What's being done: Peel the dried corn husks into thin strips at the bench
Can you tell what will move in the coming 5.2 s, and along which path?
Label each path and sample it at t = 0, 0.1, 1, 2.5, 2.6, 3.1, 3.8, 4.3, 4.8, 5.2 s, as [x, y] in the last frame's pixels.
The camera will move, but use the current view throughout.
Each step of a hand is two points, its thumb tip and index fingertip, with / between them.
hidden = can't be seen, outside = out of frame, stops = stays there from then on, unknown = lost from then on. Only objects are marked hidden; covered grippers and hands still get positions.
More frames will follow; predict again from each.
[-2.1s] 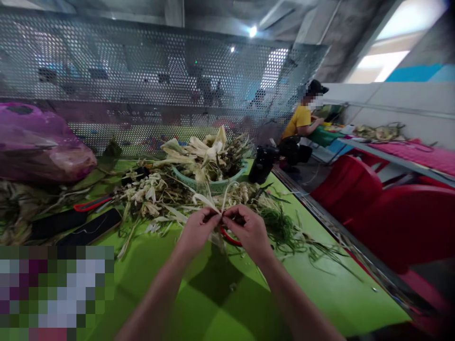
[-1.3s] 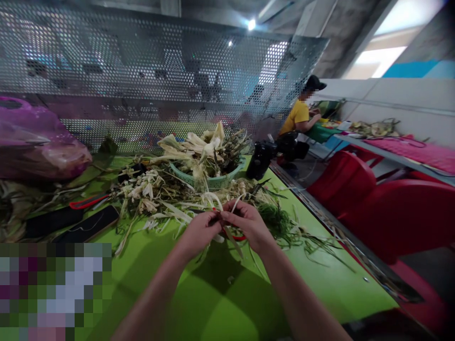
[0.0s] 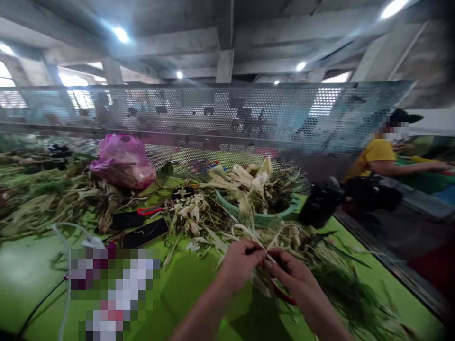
pale dried corn husk strips: [264, 252] [264, 252] [260, 248] [265, 255] [263, 254] [263, 250] [266, 254] [268, 258] [264, 248] [259, 244]
left hand: [268, 251]/[267, 255] [269, 249]/[268, 253] [262, 249]/[260, 255] [270, 253]/[263, 257] [268, 252]/[261, 256] [264, 247]/[262, 255] [270, 257]/[265, 257] [275, 265]/[271, 263] [268, 252]/[268, 254] [267, 247]/[267, 253]
right hand: [265, 259]/[261, 256] [265, 259]/[260, 255] [267, 256]/[264, 258] [274, 274]/[275, 272] [273, 274]/[274, 273] [273, 255]/[275, 263] [272, 256]/[272, 263] [274, 257]/[275, 261] [272, 256]/[273, 261] [269, 262]/[264, 257]

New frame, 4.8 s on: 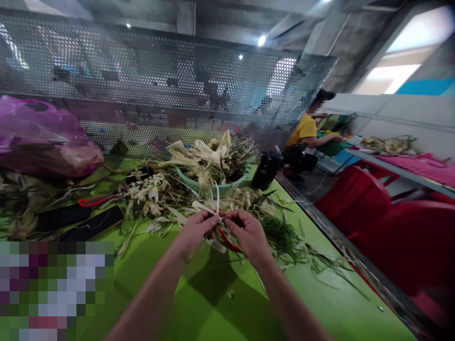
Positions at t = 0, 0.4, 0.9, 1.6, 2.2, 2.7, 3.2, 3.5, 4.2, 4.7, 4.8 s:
pale dried corn husk strips: [218, 214] [213, 211] [215, 213] [209, 212] [219, 217] [213, 214] [217, 215] [218, 216] [218, 220] [221, 218] [221, 219]
left hand: [221, 217]/[222, 218] [219, 213]/[221, 218] [219, 214]/[221, 217] [214, 212]/[216, 215] [227, 222]/[229, 227] [216, 216]/[214, 223] [220, 228]/[223, 225] [221, 220]/[221, 223] [220, 230]/[219, 234] [221, 220]/[225, 232] [221, 221]/[226, 233]
right hand: [225, 219]/[226, 223] [222, 225]/[217, 222] [221, 224]/[223, 223] [219, 232]/[211, 224] [229, 220]/[231, 221] [223, 225]/[224, 218] [232, 223]/[224, 215] [233, 218]/[232, 215] [224, 224]/[222, 225] [222, 226]/[226, 215] [226, 222]/[224, 214]

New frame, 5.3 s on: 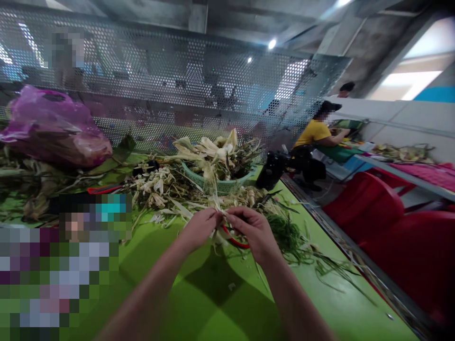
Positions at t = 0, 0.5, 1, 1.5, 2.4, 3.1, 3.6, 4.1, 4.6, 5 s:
pale dried corn husk strips: [221, 213] [223, 215] [225, 214] [225, 213] [224, 213] [225, 213] [227, 209] stops
left hand: [222, 213]/[220, 225] [220, 221]/[224, 221] [221, 215]/[224, 214] [224, 213]/[222, 210] [225, 212]/[217, 211] [224, 216]/[222, 212] [224, 210]/[217, 209] [229, 212]/[221, 210] [226, 219]/[223, 217] [226, 220]/[225, 216]
right hand: [228, 217]/[227, 215] [228, 215]/[227, 217] [230, 215]/[230, 216] [231, 213]/[232, 217] [229, 217]/[229, 218] [230, 215]/[229, 217] [234, 212]/[244, 200] [229, 214]/[230, 206] [236, 210]/[235, 203] [236, 210]/[234, 206]

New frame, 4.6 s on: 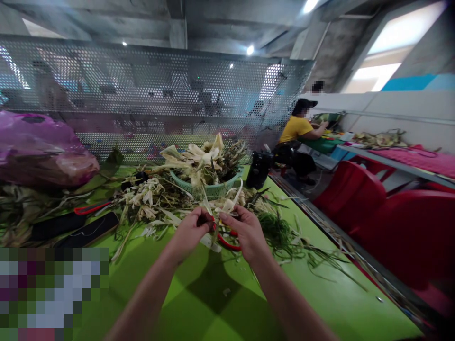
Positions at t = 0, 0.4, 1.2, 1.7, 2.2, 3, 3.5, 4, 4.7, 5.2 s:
pale dried corn husk strips: [217, 215] [216, 214] [213, 212] [210, 211] [215, 215] [212, 214] [206, 211] [204, 211] [200, 209] [210, 214]
left hand: [214, 224]/[211, 222] [213, 225]/[213, 221] [215, 217]/[219, 214] [210, 214]/[208, 215] [213, 226]/[217, 224] [219, 222]/[220, 217] [213, 215]/[208, 212] [210, 215]/[207, 214] [206, 211]/[202, 209] [213, 215]/[213, 218]
right hand: [221, 214]/[221, 206] [221, 214]/[221, 210] [216, 215]/[221, 221] [221, 214]/[224, 218] [227, 210]/[233, 218] [232, 208]/[232, 206] [213, 223]/[216, 224] [215, 228]/[217, 232] [212, 227]/[213, 228] [217, 215]/[218, 220]

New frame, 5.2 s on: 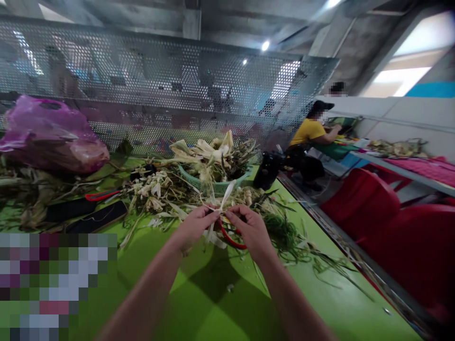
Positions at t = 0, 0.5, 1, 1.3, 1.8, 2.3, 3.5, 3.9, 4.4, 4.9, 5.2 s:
pale dried corn husk strips: [219, 210] [218, 213] [226, 213] [227, 214] [226, 217] [229, 223] [219, 208] [223, 210] stops
left hand: [223, 212]/[222, 215] [221, 210]/[219, 217] [228, 217]/[225, 220] [229, 219]/[228, 224] [227, 231]/[236, 232] [234, 231]/[235, 236] [223, 212]/[222, 208] [221, 214]/[222, 214] [214, 212]/[217, 214] [222, 212]/[221, 212] [226, 214]/[223, 217]
right hand: [227, 212]/[226, 217] [227, 214]/[225, 212] [230, 211]/[231, 213] [236, 208]/[245, 198] [230, 213]/[231, 216] [239, 207]/[239, 208] [232, 210]/[236, 208] [226, 215]/[227, 219] [222, 217]/[224, 221] [227, 214]/[231, 209] [227, 214]/[227, 212]

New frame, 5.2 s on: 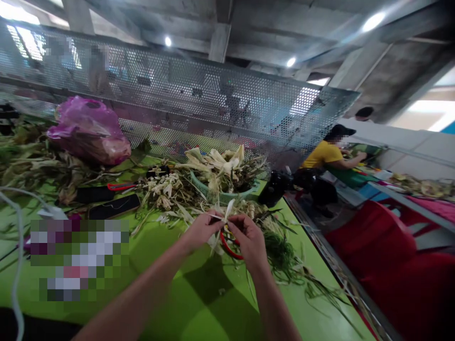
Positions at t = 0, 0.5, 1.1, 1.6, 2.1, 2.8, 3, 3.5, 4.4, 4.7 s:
pale dried corn husk strips: [225, 220] [229, 223] [235, 227] [225, 222] [221, 223] [227, 224] [229, 225] [229, 221] [224, 215] [222, 215]
left hand: [229, 223]/[225, 226] [230, 227]/[233, 228] [235, 238]/[236, 238] [222, 227]/[223, 229] [223, 234]/[227, 233] [232, 237]/[229, 238] [233, 231]/[228, 232] [229, 222]/[227, 226] [226, 217]/[221, 220] [225, 219]/[220, 223]

